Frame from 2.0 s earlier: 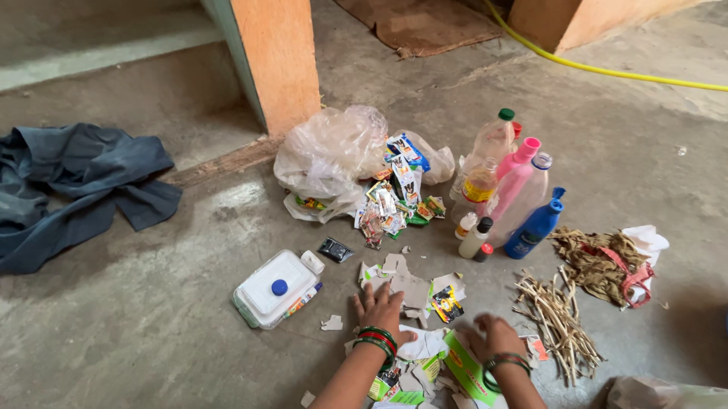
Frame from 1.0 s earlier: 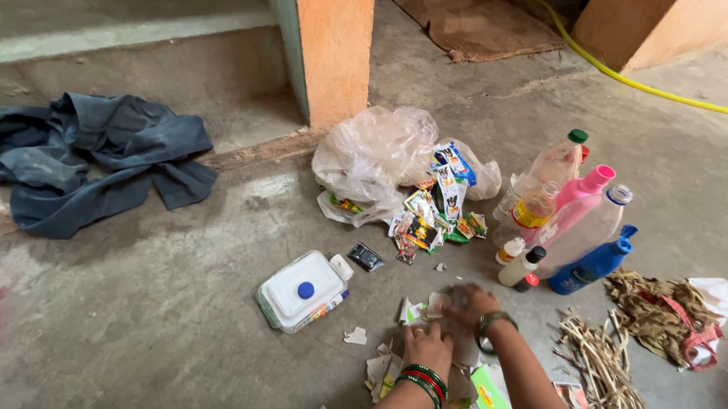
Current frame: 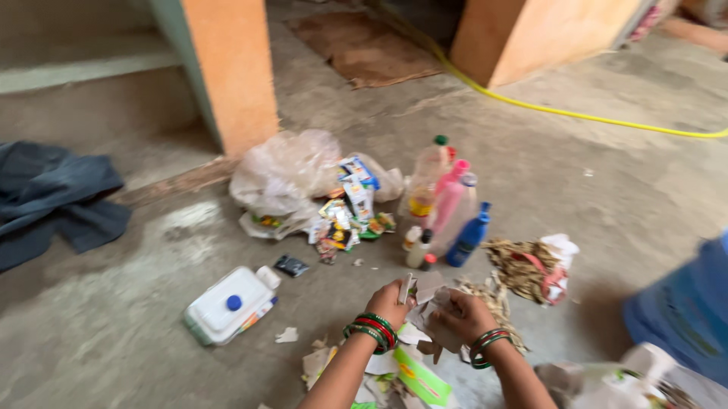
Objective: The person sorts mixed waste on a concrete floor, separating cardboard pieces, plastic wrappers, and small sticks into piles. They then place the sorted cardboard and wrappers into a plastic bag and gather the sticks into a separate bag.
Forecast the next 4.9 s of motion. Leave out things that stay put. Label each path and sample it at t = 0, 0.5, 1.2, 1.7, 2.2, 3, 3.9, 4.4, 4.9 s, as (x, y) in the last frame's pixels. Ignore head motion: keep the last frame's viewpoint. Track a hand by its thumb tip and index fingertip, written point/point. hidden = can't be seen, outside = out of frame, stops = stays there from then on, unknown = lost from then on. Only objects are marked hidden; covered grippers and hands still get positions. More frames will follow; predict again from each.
white plastic carrier bag: (631, 384) (631, 384) outside (602, 379) stops
black and yellow sachet: hidden hidden hidden hidden hidden hidden (354, 284) (340, 234) (340, 234)
bunch of grey cardboard pieces: (428, 302) (726, 342) (668, 394) hidden hidden hidden hidden hidden hidden
bunch of white and green cardboard scraps: (381, 373) (381, 373) (381, 373) (381, 373) (365, 354) (362, 342) (336, 330) stops
small black packet: (290, 266) (290, 266) (290, 266) (290, 266) (290, 266) (290, 266) (290, 266) (290, 266) (292, 243)
small white plastic container: (268, 277) (268, 277) (268, 277) (268, 277) (268, 277) (268, 277) (268, 277) (268, 277) (276, 253)
left hand: (415, 300)/(412, 287) (639, 392)/(597, 328) (638, 369)/(631, 309) (471, 352)/(473, 338) (332, 352)/(337, 336) (331, 352)/(338, 344) (330, 315)/(324, 306) (315, 321)/(304, 304) (322, 336)/(309, 310)
right hand: (438, 314)/(439, 305) outside/(723, 356) outside (564, 346)/(558, 336) (354, 385)/(354, 372) (356, 381)/(358, 372) (368, 279)/(367, 283) (309, 284)/(293, 279) (300, 268)/(299, 243)

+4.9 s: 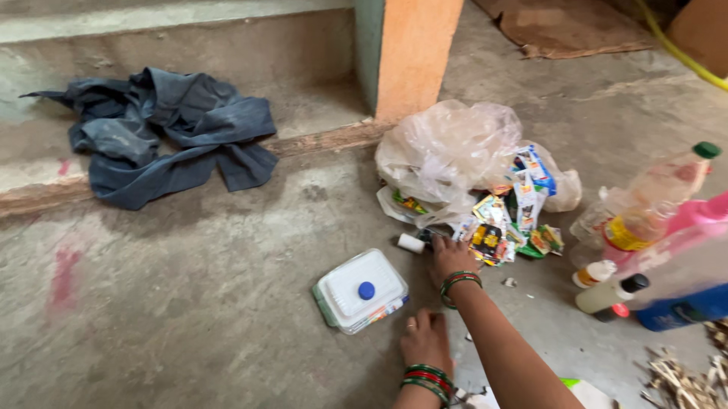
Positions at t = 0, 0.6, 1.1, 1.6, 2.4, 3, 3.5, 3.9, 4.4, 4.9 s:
bunch of white and green cardboard scraps: (483, 399) (483, 399) outside outside outside (532, 395) (525, 385) outside outside hidden
small black packet: (430, 236) (404, 273) stops
small white plastic container: (411, 243) (383, 254) stops
left hand: (450, 360)/(438, 323) (452, 351)/(438, 323) outside/(493, 355) outside outside outside/(467, 381) outside/(499, 373) outside/(554, 371) outside unknown
right hand: (433, 267)/(437, 238) (469, 289)/(462, 274) (506, 389)/(490, 359) outside outside (539, 402)/(575, 361) outside/(533, 392) outside outside outside

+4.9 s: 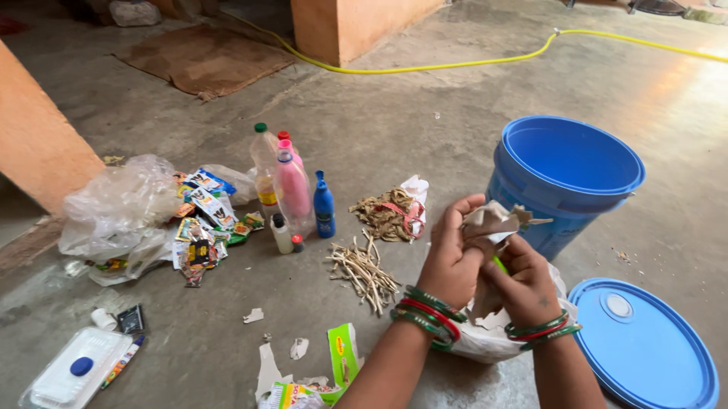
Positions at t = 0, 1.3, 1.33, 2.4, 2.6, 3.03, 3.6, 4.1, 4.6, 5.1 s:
white plastic carrier bag: (500, 329) (509, 311) (509, 311) (491, 313) (491, 313) (492, 318) (501, 311) (493, 315) stops
bunch of white and green cardboard scraps: (489, 233) (489, 301) (487, 300) (497, 324) (497, 324) (497, 324) hidden hidden hidden hidden
long green cardboard strip: (344, 353) (344, 353) (344, 353) (339, 345) (351, 321) (531, 259) hidden hidden hidden hidden
crumpled whitish paper sheet: (294, 406) (294, 406) (294, 406) (294, 406) (294, 406) (294, 406) (294, 406) (294, 406) (301, 399) (296, 385)
left hand: (474, 249)/(474, 202) (455, 298)/(458, 254) (453, 298)/(458, 258) (304, 363)/(297, 334) (316, 315)/(322, 297) (469, 297)/(437, 248) (452, 301)/(442, 247) (328, 349)/(327, 306) outside/(288, 356) (290, 373)/(292, 358)
right hand: (483, 264)/(481, 247) (463, 328)/(464, 303) (465, 328)/(465, 303) (344, 349)/(353, 339) (363, 314)/(363, 311) (543, 261)/(545, 251) (463, 311)/(461, 308) (377, 324)/(374, 302) (332, 406)/(330, 367) (314, 387)/(313, 354)

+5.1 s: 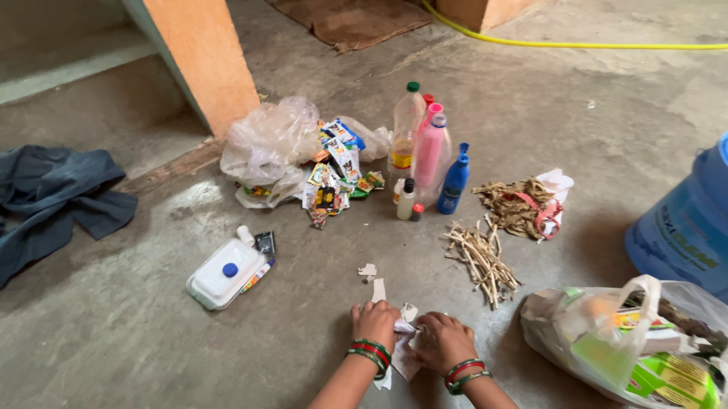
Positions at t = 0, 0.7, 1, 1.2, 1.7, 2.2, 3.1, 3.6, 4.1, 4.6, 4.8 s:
white plastic carrier bag: (631, 343) (631, 343) (667, 347) (667, 343) (661, 343) (665, 352) (665, 352) (653, 357) (640, 338) (629, 345) (629, 345)
crumpled whitish paper sheet: (406, 344) outside (669, 331) (646, 302) hidden hidden hidden hidden hidden hidden hidden
green and yellow printed carton piece: (465, 381) (465, 381) (465, 381) (465, 381) (465, 381) (465, 381) (442, 296) outside (689, 365) (671, 381) (671, 381)
left hand: (396, 330)/(399, 317) (655, 317)/(603, 236) (635, 306)/(607, 236) (646, 323)/(629, 246) (618, 339)/(616, 261) (535, 310)/(542, 271) (415, 271)/(414, 243) (665, 336)/(636, 267) (671, 338)/(678, 280) (461, 300)/(465, 282) (444, 307)/(449, 290)
right hand: (418, 352)/(421, 321) outside (659, 344)/(692, 312) (613, 331)/(617, 305) (589, 335)/(592, 310) (591, 293)/(585, 280) (458, 301)/(457, 299) outside (675, 334)/(683, 316) (510, 291)/(508, 286) (520, 297)/(519, 290)

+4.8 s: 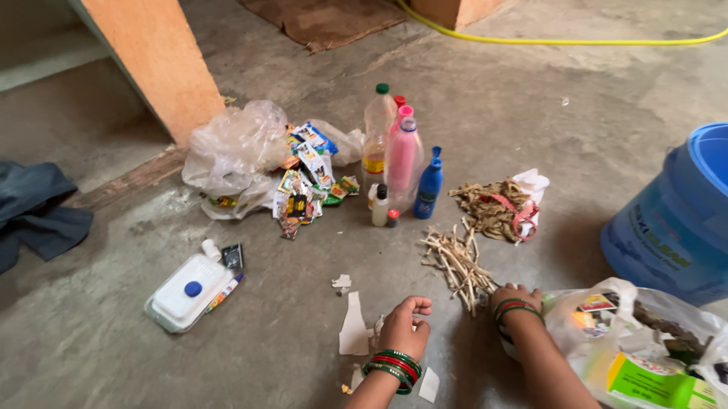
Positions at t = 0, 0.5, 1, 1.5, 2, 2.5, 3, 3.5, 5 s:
white plastic carrier bag: (637, 347) (637, 347) (637, 347) (637, 347) (637, 347) (637, 347) (637, 347) (637, 347) (598, 346)
bunch of small pale cardboard scraps: (359, 331) (359, 331) (359, 331) (375, 343) (368, 368) (367, 342) (384, 350) (383, 341) (429, 351)
left hand: (422, 322)/(426, 303) (415, 356)/(403, 318) (372, 357)/(341, 317) (376, 324)/(357, 288) outside/(348, 332) (374, 345)/(358, 307) (381, 359)/(355, 299) (378, 338)/(372, 295) (612, 317)/(593, 268)
right hand: (500, 304)/(498, 296) (485, 393)/(497, 357) (403, 376)/(427, 343) (468, 370)/(503, 362) outside/(395, 339) (361, 356)/(370, 300) (383, 379)/(377, 323) (397, 376)/(376, 313) (625, 338)/(642, 316)

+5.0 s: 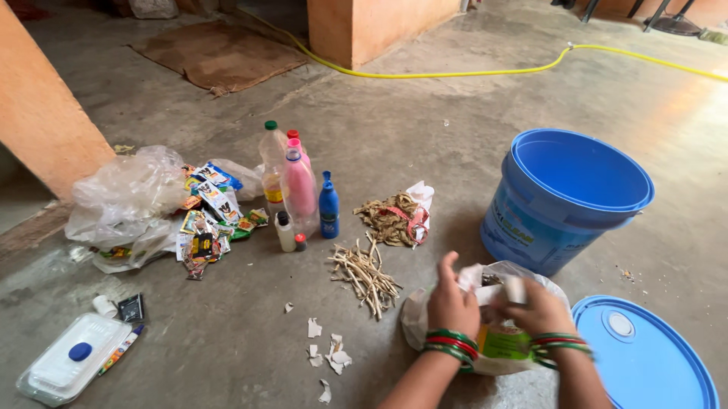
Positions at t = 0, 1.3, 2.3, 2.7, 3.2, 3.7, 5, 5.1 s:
white plastic carrier bag: (487, 318) (490, 321) (490, 321) (490, 321) (490, 321) (490, 321) (523, 303) (525, 307)
bunch of small pale cardboard scraps: (330, 352) (305, 363) (347, 370) (334, 391) (340, 384) (425, 263) hidden hidden
left hand: (473, 287)/(454, 250) (298, 336)/(298, 307) (301, 374)/(309, 366) (323, 400)/(324, 386) (340, 382)/(343, 380) (426, 273)/(427, 265) (545, 231)/(541, 235) (544, 230)/(548, 242)
right hand: (499, 306)/(511, 284) (307, 378)/(307, 338) (350, 362)/(350, 363) (353, 400)/(350, 375) (350, 383)/(348, 372) (433, 274)/(436, 261) (551, 279)/(540, 270) (549, 266)/(538, 259)

